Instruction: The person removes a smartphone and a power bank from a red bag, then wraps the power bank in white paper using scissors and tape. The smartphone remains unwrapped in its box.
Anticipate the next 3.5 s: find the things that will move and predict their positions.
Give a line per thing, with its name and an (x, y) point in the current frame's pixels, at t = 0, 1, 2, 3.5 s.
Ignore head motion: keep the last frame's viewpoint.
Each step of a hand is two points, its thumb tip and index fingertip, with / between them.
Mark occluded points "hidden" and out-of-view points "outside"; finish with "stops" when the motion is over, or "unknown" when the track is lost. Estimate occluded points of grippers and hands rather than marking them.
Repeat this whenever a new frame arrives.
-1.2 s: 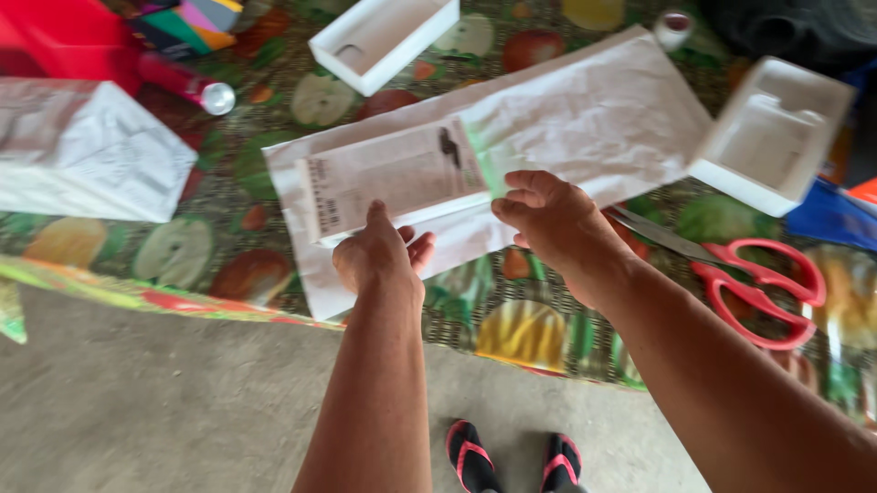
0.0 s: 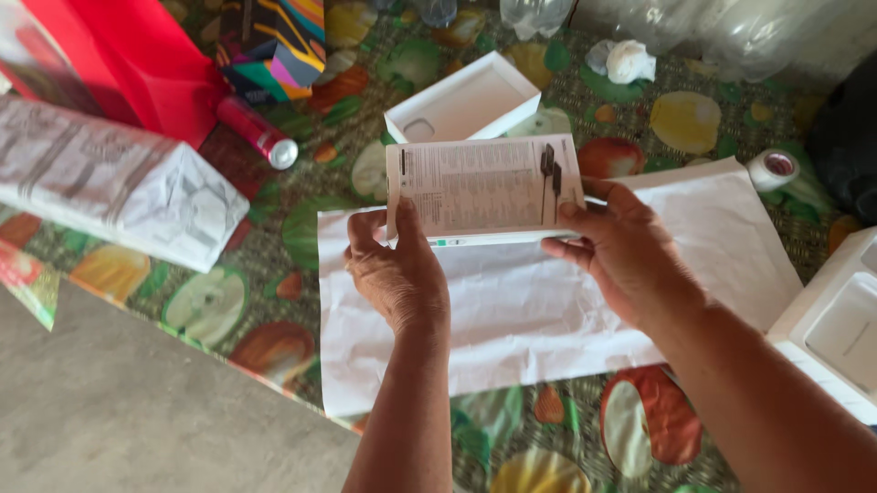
white power bank box: (482, 189) (456, 99) (626, 174) (578, 240)
left hand: (407, 196)/(392, 211) (384, 83)/(387, 72) (533, 137)/(543, 107) (487, 203)/(490, 186)
right hand: (567, 206)/(564, 187) (525, 117)/(528, 103) (723, 223)/(720, 192) (670, 261)/(661, 236)

